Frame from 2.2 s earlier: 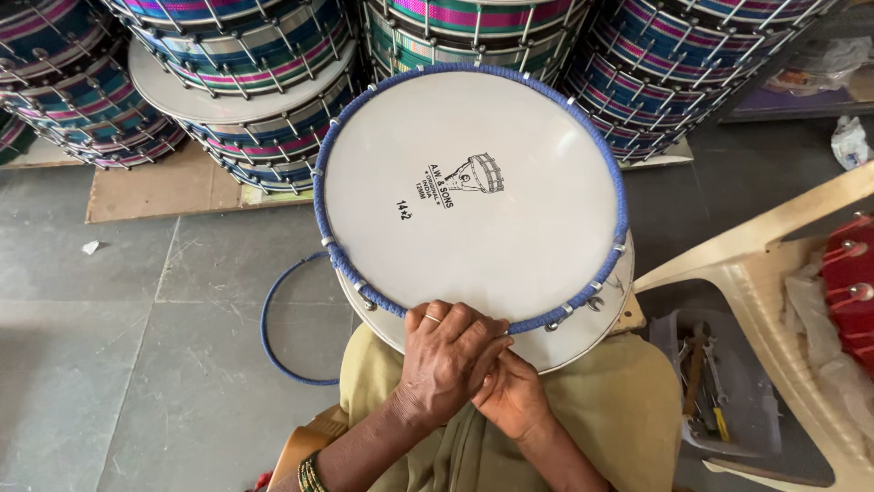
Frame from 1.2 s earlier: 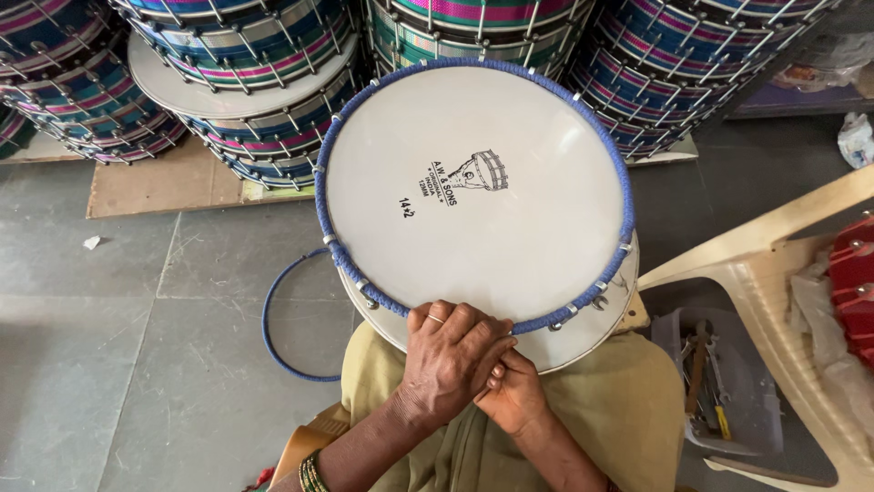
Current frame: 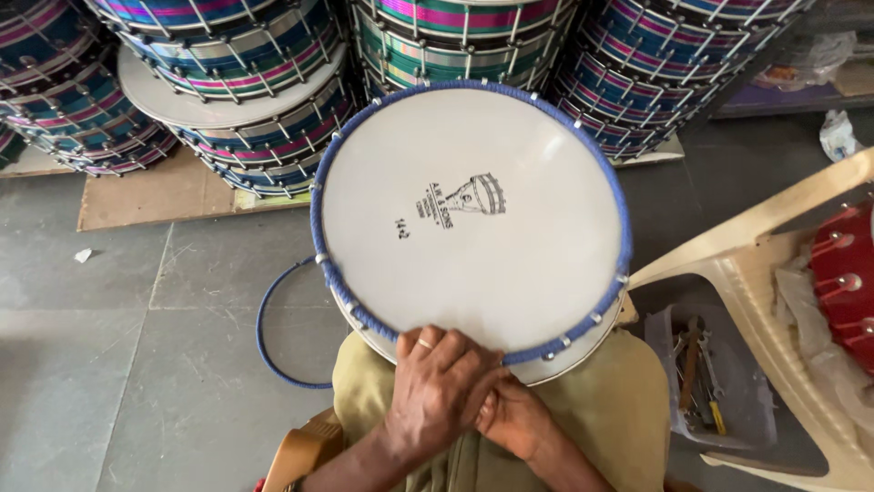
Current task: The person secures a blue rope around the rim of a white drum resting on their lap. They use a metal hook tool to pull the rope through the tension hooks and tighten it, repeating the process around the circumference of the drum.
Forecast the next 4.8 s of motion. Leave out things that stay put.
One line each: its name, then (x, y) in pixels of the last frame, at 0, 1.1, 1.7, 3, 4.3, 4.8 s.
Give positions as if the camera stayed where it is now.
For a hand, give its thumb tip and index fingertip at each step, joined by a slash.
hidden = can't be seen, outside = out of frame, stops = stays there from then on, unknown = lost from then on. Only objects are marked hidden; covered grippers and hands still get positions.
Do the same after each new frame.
white drum with blue rope rim: (471, 223) (480, 239) (480, 238) (469, 223) (468, 219) (466, 215)
left hand: (501, 375)/(496, 354) (496, 390)/(491, 370) (482, 393)/(492, 366) (490, 387)/(488, 363) (567, 362)/(551, 349) (550, 366)/(537, 351)
right hand: (493, 371)/(488, 376) (505, 405)/(482, 403) (505, 407)/(483, 409) (534, 379)/(524, 381) (551, 359)/(518, 350) (538, 360)/(503, 352)

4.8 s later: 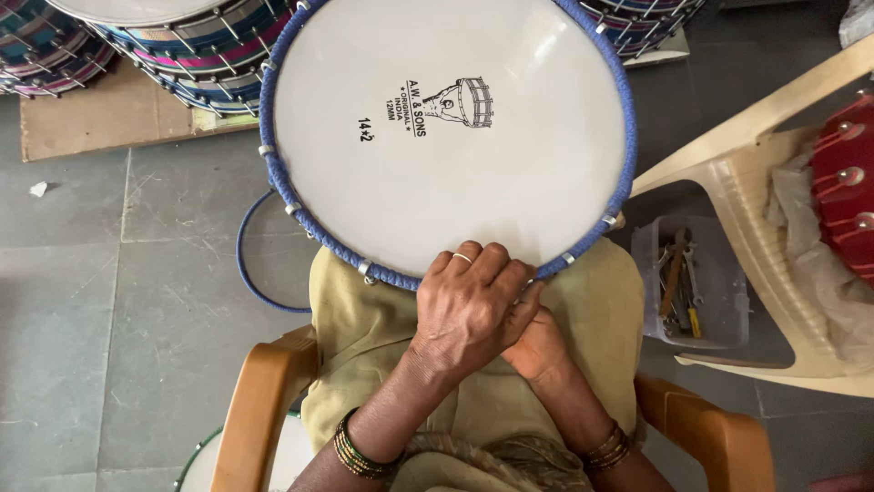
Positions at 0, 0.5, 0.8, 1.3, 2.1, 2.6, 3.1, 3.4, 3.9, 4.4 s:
left hand: (536, 286)/(522, 271) (538, 290)/(523, 271) (537, 289)/(522, 272) (539, 292)/(525, 275) (570, 271)/(551, 256) (566, 283)/(540, 267) stops
right hand: (527, 282)/(490, 275) (530, 281)/(494, 269) (532, 280)/(495, 269) (533, 283)/(495, 272) (548, 275)/(514, 267) (554, 276)/(515, 262) stops

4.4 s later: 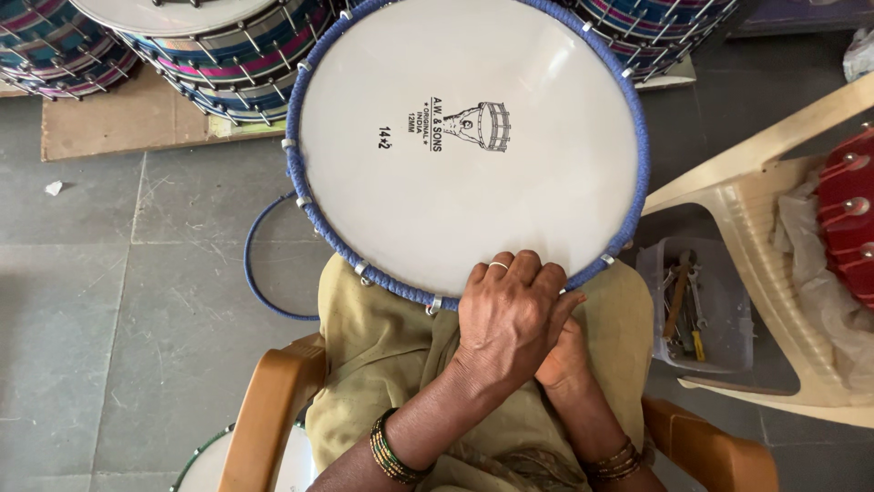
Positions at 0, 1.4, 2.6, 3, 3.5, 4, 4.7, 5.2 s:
white drum with blue rope rim: (467, 145) (462, 143) (459, 146) (479, 141) (476, 134) (392, 141) (444, 140) (421, 126)
left hand: (579, 299)/(548, 286) (577, 297)/(546, 288) (535, 305)/(522, 286) (531, 286)/(528, 280) (531, 292)/(512, 281) (521, 293)/(510, 279) (510, 314)/(504, 286) (542, 305)/(529, 287)
right hand: (561, 289)/(520, 274) (551, 294)/(518, 282) (520, 294)/(500, 288) (486, 256)/(494, 253) (531, 260)/(538, 265) (502, 299)/(485, 302) (503, 314)/(502, 333) (512, 313)/(501, 329)

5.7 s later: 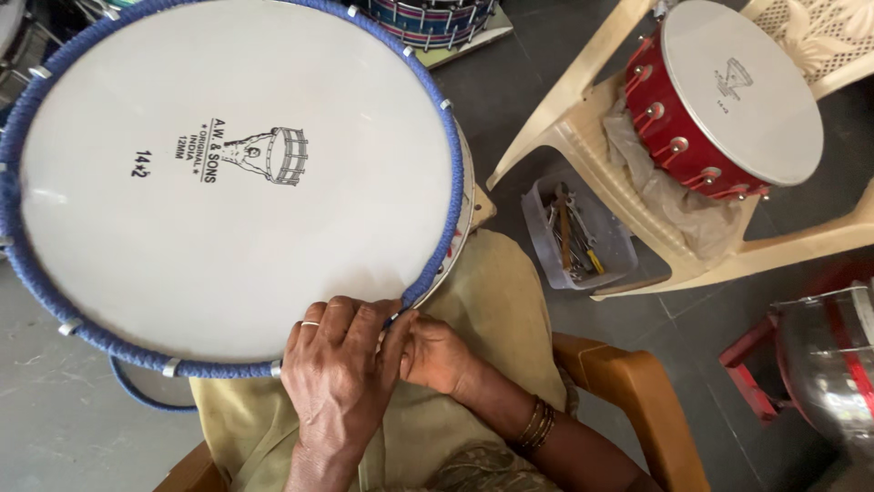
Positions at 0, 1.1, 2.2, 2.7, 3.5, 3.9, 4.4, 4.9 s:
white drum with blue rope rim: (229, 180) (248, 196) (237, 172) (227, 179) (235, 174) (243, 173) (239, 178) (242, 190)
left hand: (410, 319)/(390, 303) (352, 350)/(339, 325) (401, 342)/(397, 336) (375, 310)/(387, 303) (357, 317)/(387, 309) (376, 309)/(396, 310) (379, 313)/(390, 311) (368, 364)/(370, 380)
right hand: (411, 312)/(406, 331) (403, 313)/(386, 326) (427, 244)/(424, 263) (426, 253)/(427, 258) (426, 251)/(425, 257) (427, 252)/(427, 259) (423, 258)/(425, 262) (431, 256)/(430, 262)

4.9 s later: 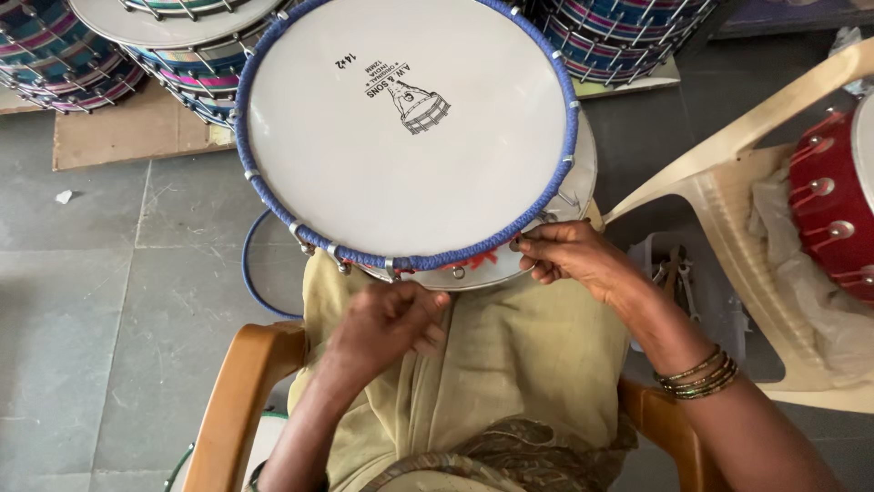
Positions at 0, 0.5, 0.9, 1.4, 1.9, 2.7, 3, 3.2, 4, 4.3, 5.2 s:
white drum with blue rope rim: (406, 123) (403, 116) (405, 105) (404, 111) (384, 78) (402, 110) stops
metal hook bolt with nut: hidden hidden hidden hidden (552, 187) (559, 182) (562, 180) (575, 202) (451, 194) (432, 175) (470, 158)
left hand: (444, 301)/(438, 318) (469, 258)/(462, 214) (455, 230)/(471, 204) (441, 256)/(456, 223) (385, 168)/(385, 142) (444, 249)/(454, 232) (433, 249)/(439, 226) (433, 251)/(439, 225) (459, 210)/(449, 208) (439, 178)/(423, 170) (428, 174)/(427, 160)
right hand: (525, 245)/(521, 251) (537, 230)/(531, 237) (584, 196)/(579, 199) (561, 201)/(563, 190) (578, 206)/(564, 193) (570, 202)/(571, 197) (581, 192)/(581, 190) (590, 194)/(586, 188) (453, 163)/(451, 141) (596, 106)/(598, 101) (529, 196)/(537, 182)

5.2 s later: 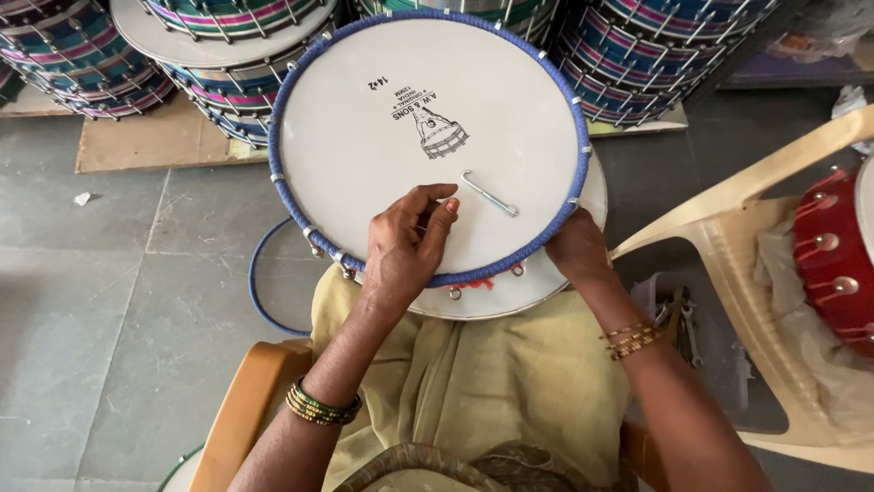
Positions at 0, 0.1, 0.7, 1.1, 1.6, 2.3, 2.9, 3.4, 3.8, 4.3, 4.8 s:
white drum with blue rope rim: (429, 148) (427, 147) (420, 140) (415, 143) (416, 137) (420, 148) (413, 149) (408, 150) (419, 140) (415, 123) (413, 119)
metal hook bolt: hidden hidden (547, 275) (472, 294) (468, 283) hidden hidden hidden hidden hidden hidden
left hand: (453, 204)/(451, 190) (454, 202)/(451, 191) (468, 234)/(466, 224) (447, 282)/(450, 266) (464, 292)/(461, 266) (453, 267)/(458, 249) unknown
right hand: (540, 228)/(548, 214) (552, 233)/(559, 220) (553, 275)/(543, 276) (481, 303)/(473, 288) (480, 293)/(480, 283) (390, 270)/(385, 258) (365, 256)/(354, 239) (419, 213)/(409, 193) (570, 238)/(564, 216) (509, 298)/(504, 293) (468, 300)/(460, 295)

